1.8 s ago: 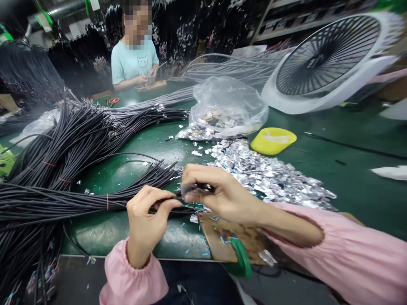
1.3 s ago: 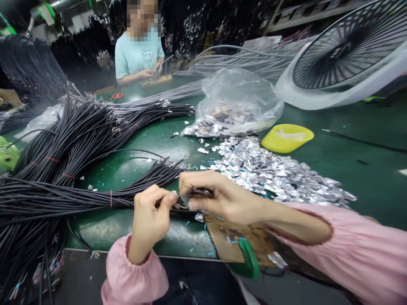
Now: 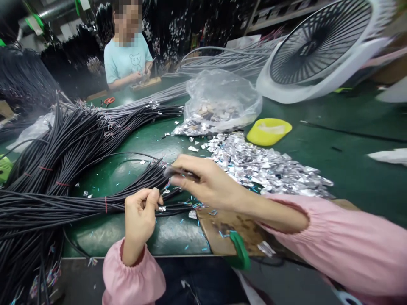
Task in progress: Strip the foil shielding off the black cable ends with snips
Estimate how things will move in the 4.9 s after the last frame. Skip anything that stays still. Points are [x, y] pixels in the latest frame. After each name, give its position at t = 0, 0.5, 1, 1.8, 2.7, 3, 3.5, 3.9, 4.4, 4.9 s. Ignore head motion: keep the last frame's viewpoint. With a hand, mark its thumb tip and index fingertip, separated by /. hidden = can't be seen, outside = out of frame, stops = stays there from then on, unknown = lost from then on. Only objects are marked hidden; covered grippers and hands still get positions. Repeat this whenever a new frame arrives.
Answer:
dark metal snips: [184, 174] [187, 174] [181, 190] [199, 185] [191, 169] [201, 183] [201, 183] [186, 175] [195, 185] [190, 185]
black cable: [151, 199] [150, 198] [152, 200] [157, 199] [159, 199] [159, 200] [160, 201] [158, 199] [155, 198] [152, 199]
left hand: [160, 187]/[162, 208] [155, 188]/[158, 208] [159, 188]/[159, 207] [169, 192]/[169, 196] [169, 194]/[169, 197] [169, 193]/[169, 199] [169, 193]/[170, 199] [166, 195]/[169, 198] [160, 192]/[167, 201] [160, 191]/[165, 197]
right hand: [172, 174]/[176, 179] [170, 175]/[171, 180] [177, 182]/[172, 183] [183, 183]/[178, 190] [180, 182]/[184, 190] [183, 183]/[180, 189] [185, 182]/[181, 189] [176, 186]/[184, 195] [179, 183]/[174, 188] [170, 185]/[168, 189]

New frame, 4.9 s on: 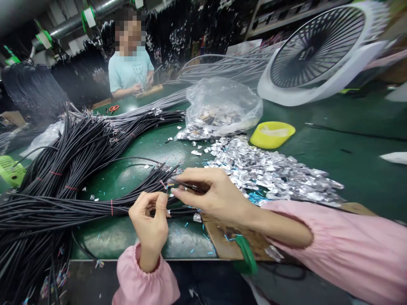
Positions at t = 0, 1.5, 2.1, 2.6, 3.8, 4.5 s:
dark metal snips: [192, 187] [208, 171] [196, 180] [197, 191] stops
left hand: [164, 193]/[168, 200] [164, 190]/[169, 188] [161, 185]/[160, 173] [168, 188]/[168, 176] [159, 187]/[171, 196] [158, 191]/[165, 199]
right hand: [172, 187]/[171, 191] [190, 168]/[203, 186] [183, 178]/[170, 176] [182, 187]/[165, 184] [174, 186]/[165, 186] [174, 188]/[165, 191]

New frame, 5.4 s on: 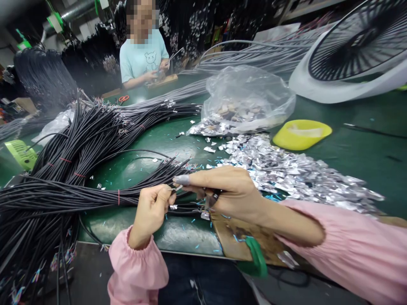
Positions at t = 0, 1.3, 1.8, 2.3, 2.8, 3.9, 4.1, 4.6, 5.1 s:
dark metal snips: [213, 197] [206, 188] [198, 182] [209, 185] [207, 193] [213, 186] [212, 181] [199, 188] [206, 181]
left hand: [172, 184]/[169, 207] [175, 185]/[164, 206] [181, 188]/[178, 201] [177, 189]/[181, 193] [172, 185]/[177, 205] [172, 183]/[178, 199] [170, 183]/[176, 201] [172, 184]/[176, 207] [171, 181]/[170, 204]
right hand: [195, 180]/[174, 186] [189, 182]/[166, 178] [179, 182]/[167, 175] [189, 180]/[176, 187] [191, 182]/[172, 188] [186, 179]/[186, 187] [191, 178]/[183, 185] [188, 183]/[176, 188] [179, 179]/[172, 181]

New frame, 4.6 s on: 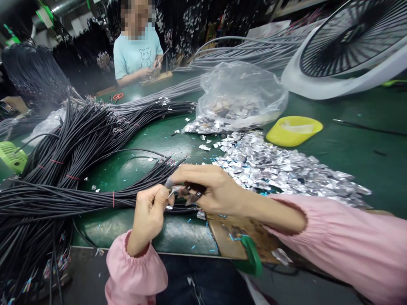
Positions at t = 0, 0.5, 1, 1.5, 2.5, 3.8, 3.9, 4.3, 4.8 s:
dark metal snips: [194, 190] [200, 182] [197, 179] [192, 195] [197, 170] [208, 185] stops
left hand: [167, 186]/[171, 208] [165, 183]/[165, 206] [170, 182]/[169, 198] [171, 190]/[175, 195] [177, 190]/[171, 198] [158, 185]/[167, 201] stops
right hand: [182, 184]/[170, 190] [173, 181]/[167, 182] [173, 180]/[164, 173] [187, 188]/[166, 186] [177, 185]/[185, 192] [183, 181]/[175, 191] [184, 181]/[176, 190] [182, 181]/[173, 190] [183, 181]/[173, 189]

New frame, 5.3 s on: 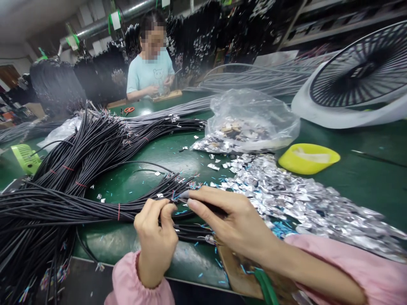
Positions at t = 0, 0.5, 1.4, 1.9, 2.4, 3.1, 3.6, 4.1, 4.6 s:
dark metal snips: [213, 208] [211, 206] [216, 208] [205, 199] [197, 190] [197, 191] [200, 185] [212, 191] [211, 198]
left hand: [164, 202]/[175, 209] [170, 202]/[174, 209] [169, 202]/[175, 209] [176, 204]/[180, 213] [175, 203]/[180, 205] [174, 201]/[178, 211] [176, 202]/[178, 212] [174, 201]/[177, 211] [178, 202]/[178, 211]
right hand: [190, 198]/[179, 201] [189, 196]/[179, 200] [191, 197]/[180, 202] [181, 198]/[189, 204] [178, 201]/[187, 203] [181, 196]/[189, 202] [180, 192]/[190, 198] [196, 184]/[197, 191] [189, 195]/[190, 202]

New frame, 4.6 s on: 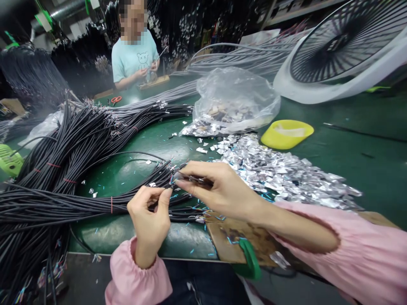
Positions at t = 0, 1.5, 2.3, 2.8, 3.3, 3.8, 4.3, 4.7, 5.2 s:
dark metal snips: [197, 180] [187, 195] [202, 181] [200, 193] [202, 183] [205, 190] [204, 188] [202, 190] [203, 182]
left hand: [167, 188]/[168, 197] [171, 190]/[169, 196] [169, 194]/[171, 205] [175, 194]/[175, 197] [161, 192]/[166, 205] [159, 190]/[167, 203] [160, 190]/[167, 194] [163, 183]/[164, 211] [171, 190]/[171, 197]
right hand: [177, 180]/[178, 187] [176, 185]/[175, 192] [182, 187]/[193, 197] [188, 187]/[184, 196] [182, 180]/[172, 179] [178, 184]/[170, 196] [179, 182]/[170, 187] [180, 183]/[172, 188] [179, 184]/[181, 188]

